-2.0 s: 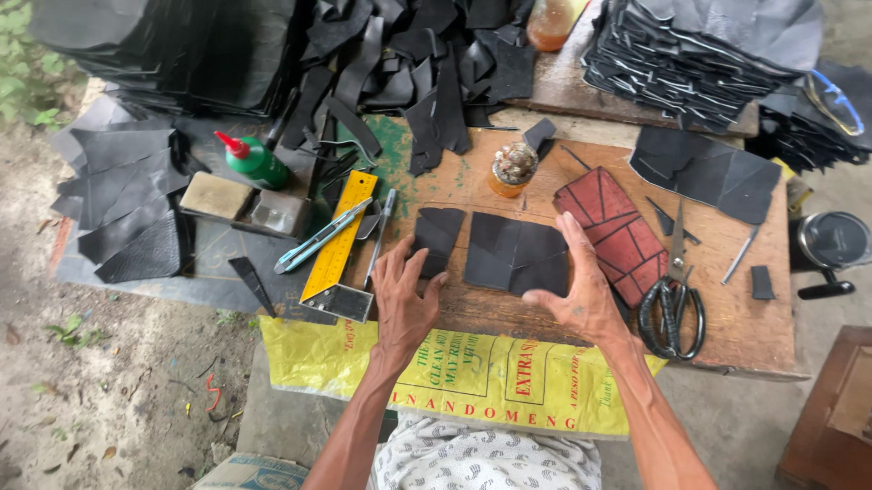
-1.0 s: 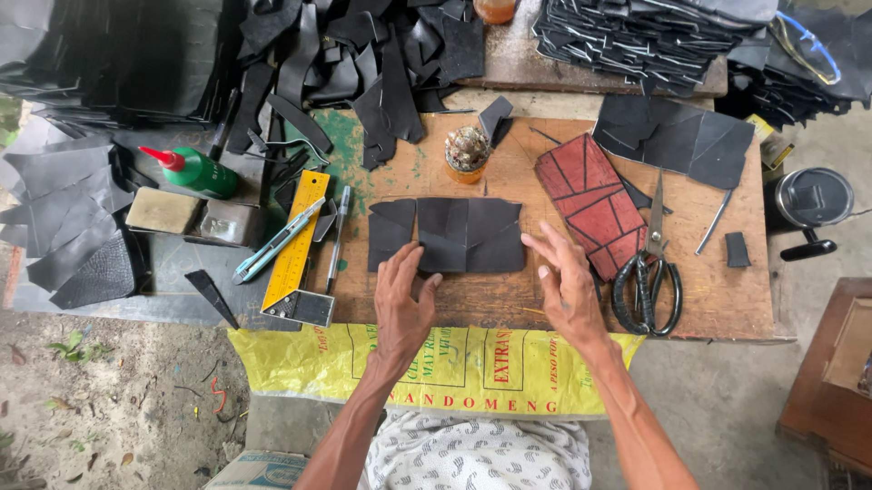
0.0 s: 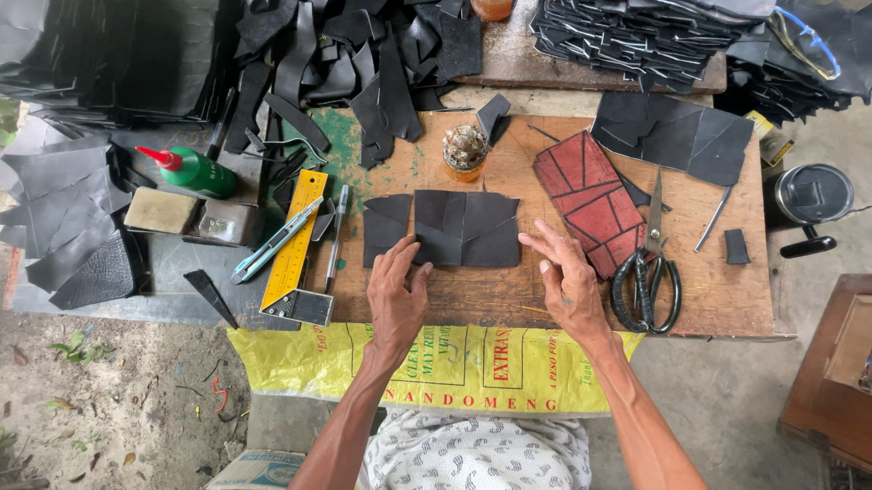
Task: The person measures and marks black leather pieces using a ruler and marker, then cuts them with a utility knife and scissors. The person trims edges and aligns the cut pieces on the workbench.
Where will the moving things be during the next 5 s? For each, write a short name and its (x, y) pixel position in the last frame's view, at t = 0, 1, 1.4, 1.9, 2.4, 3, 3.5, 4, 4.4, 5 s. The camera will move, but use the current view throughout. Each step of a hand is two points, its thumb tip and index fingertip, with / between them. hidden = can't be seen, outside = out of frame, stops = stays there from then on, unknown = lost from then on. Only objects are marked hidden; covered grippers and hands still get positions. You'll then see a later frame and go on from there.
silver marker pen: (337, 235) (337, 235) (337, 235) (337, 235) (337, 235) (337, 235) (353, 237) (349, 212) (306, 172) (306, 172)
small black leather panel: (386, 227) (385, 228) (385, 228) (385, 228) (385, 228) (385, 228) (385, 228) (385, 228) (385, 228) (364, 177)
curled black leather scrap: (323, 223) (323, 223) (323, 223) (323, 223) (323, 223) (323, 223) (323, 223) (324, 221) (323, 191) (319, 193)
left hand: (426, 267)/(417, 244) (436, 270)/(427, 250) (417, 264)/(407, 246) (400, 246)/(369, 233) (389, 234)/(378, 231) (397, 284)/(374, 254) (410, 274)/(378, 243) (347, 241)/(338, 224) (353, 225)/(333, 202) (372, 203)/(373, 198)
right hand: (544, 261)/(538, 223) (551, 262)/(551, 226) (531, 244)/(526, 232) (448, 250)/(442, 214) (452, 249)/(439, 215) (451, 249)/(449, 209) (453, 250)/(445, 215) stops

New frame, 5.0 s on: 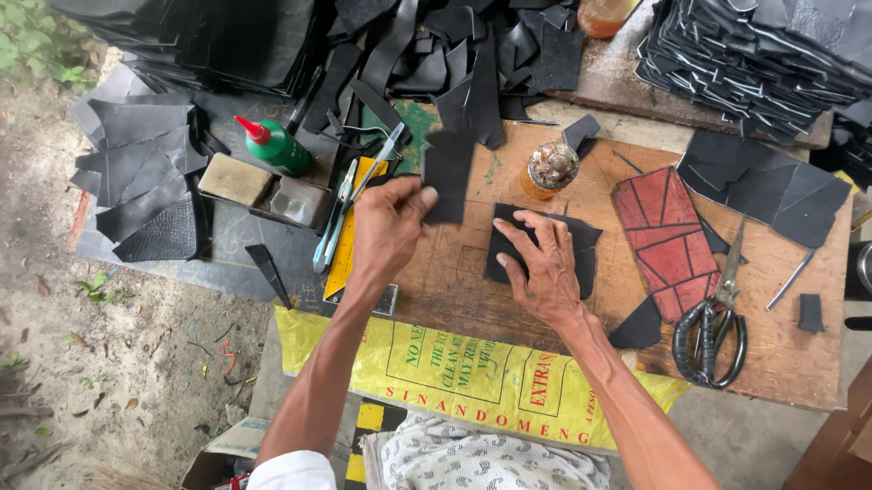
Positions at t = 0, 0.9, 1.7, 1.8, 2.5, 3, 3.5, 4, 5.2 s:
small black leather panel: (447, 177) (464, 232) (465, 233) (464, 233) (464, 234) (463, 234) (470, 233) (464, 229) (464, 229)
curled black leather scrap: (401, 177) (401, 177) (401, 177) (401, 177) (401, 177) (401, 177) (401, 177) (401, 177) (451, 260)
left hand: (434, 201)/(434, 195) (450, 239)/(442, 241) (449, 242)/(436, 242) (448, 243)/(435, 243) (449, 246)/(432, 245) (444, 247)/(420, 248) (443, 259)/(479, 215) (441, 223)/(467, 194) (441, 223)/(447, 229)
right hand: (502, 258)/(499, 223) (505, 256)/(491, 228) (505, 257)/(481, 227) (504, 257)/(480, 227) (505, 256)/(480, 230) (505, 256)/(479, 228) (502, 256)/(510, 205) (540, 252)/(553, 213) (473, 282)/(472, 283)

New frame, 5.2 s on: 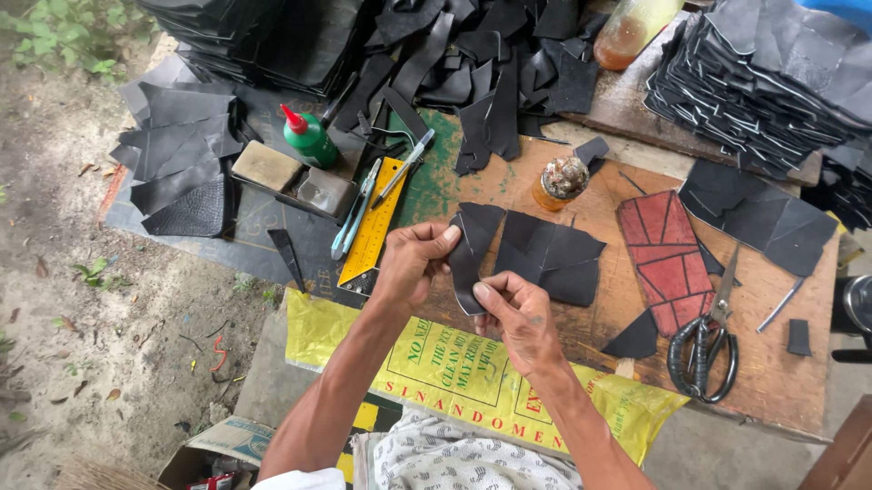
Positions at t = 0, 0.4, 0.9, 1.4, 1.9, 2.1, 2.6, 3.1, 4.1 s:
yellow try square ruler: (371, 227) (371, 227) (371, 227) (371, 227) (371, 227) (371, 227) (358, 225) (383, 304) (406, 313)
silver marker pen: (405, 166) (405, 166) (432, 147) (383, 229) (369, 222) (373, 231) (347, 241) (379, 350) (367, 330)
curled black leather scrap: (463, 264) (498, 320) (540, 338) (550, 351) (538, 341) (539, 347) (534, 345) (527, 339) (613, 144)
left hand: (454, 231)/(458, 238) (466, 278)/(467, 280) (395, 186)/(404, 154) (350, 245)/(351, 229) (351, 222)/(336, 228) (362, 238)/(342, 229) (361, 262)/(347, 240) (376, 359)/(369, 337) (402, 337)/(404, 326)
right hand: (480, 289)/(479, 291) (498, 332)/(504, 326) (540, 357)/(536, 323) (548, 353)/(541, 339) (539, 346)/(533, 331) (538, 351)/(531, 335) (534, 348)/(527, 333) (531, 343)/(522, 328) (620, 135)/(621, 109)

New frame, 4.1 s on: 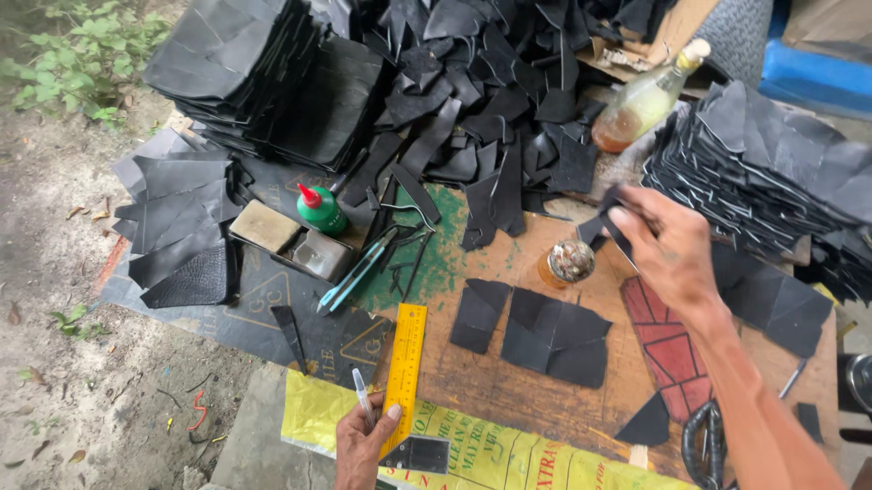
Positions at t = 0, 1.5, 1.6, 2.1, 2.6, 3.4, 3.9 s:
yellow try square ruler: (403, 377) (415, 381) (414, 379) (417, 367) (377, 382) (374, 375) (388, 376)
silver marker pen: (364, 397) (374, 407) (374, 407) (376, 396) (334, 417) (333, 415) (350, 414)
narrow black leather strip: (417, 193) (412, 184) (409, 185) (447, 325) (432, 345) (418, 339) (418, 339)
left hand: (398, 402)/(400, 388) (413, 413)/(414, 412) (412, 414)/(411, 413) (409, 406)/(411, 403) (374, 424)/(378, 418) (369, 418)/(375, 409) (384, 419)/(387, 407)
right hand: (616, 211)/(615, 186) (420, 201)/(427, 181) (420, 203)/(426, 187) (457, 333)/(457, 313) (443, 350)/(446, 346) (440, 391)/(442, 362) (427, 385)/(432, 355)

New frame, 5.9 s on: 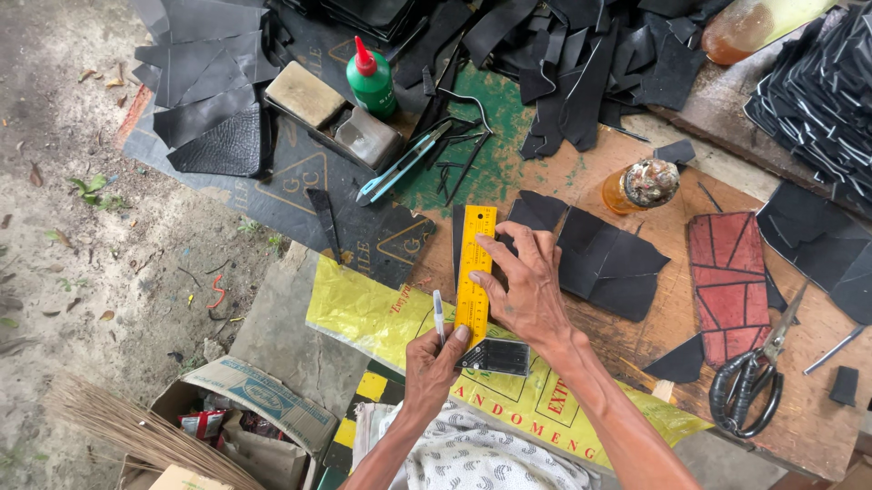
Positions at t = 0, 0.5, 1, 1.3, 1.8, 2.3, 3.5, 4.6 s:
yellow try square ruler: (474, 278) (474, 278) (472, 278) (474, 277) (473, 277) (403, 254) (484, 282) (476, 273)
silver marker pen: (439, 317) (438, 312) (435, 311) (439, 312) (438, 312) (366, 311) (441, 324) (438, 313)
left hand: (461, 329)/(473, 337) (462, 327)/(470, 319) (460, 329)/(465, 323) (462, 328)/(465, 320) (461, 327)/(467, 320) (397, 322)/(401, 305) (467, 335)/(476, 336) (464, 323)/(473, 326)
right hand: (474, 281)/(481, 242) (476, 282)/(476, 242) (477, 338)/(470, 287) (489, 312)/(486, 285) (496, 309)/(494, 281) (518, 290)/(513, 270) (499, 263)/(500, 239) (492, 267)/(481, 235)

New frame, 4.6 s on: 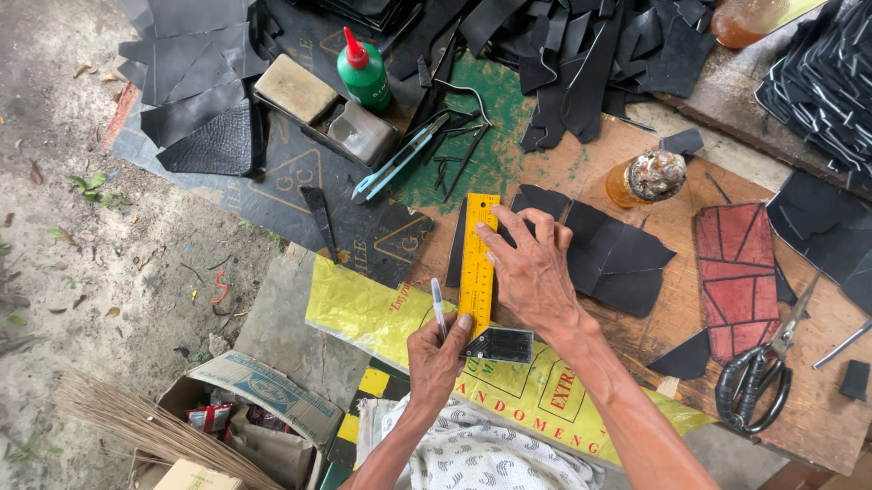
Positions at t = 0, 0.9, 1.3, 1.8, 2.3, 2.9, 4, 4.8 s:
yellow try square ruler: (477, 267) (477, 261) (472, 267) (474, 266) (472, 266) (472, 267) (424, 260) (436, 267)
silver marker pen: (439, 308) (432, 306) (432, 304) (437, 302) (436, 302) (436, 301) (395, 321) (392, 323)
narrow black leather strip: (456, 242) (456, 242) (456, 242) (456, 242) (456, 242) (456, 242) (557, 132) (563, 143)
left hand: (465, 317)/(474, 320) (457, 320)/(463, 320) (459, 315)/(464, 320) (463, 314)/(465, 318) (462, 314)/(464, 318) (461, 315)/(464, 319) (412, 316)/(411, 314) (417, 317)/(420, 310)
right hand: (493, 261)/(481, 228) (467, 297)/(483, 229) (497, 274)/(481, 226) (493, 265)/(480, 226) (483, 274)/(478, 227) (470, 279)/(478, 224) (577, 129)/(575, 103) (615, 57)/(580, 60)

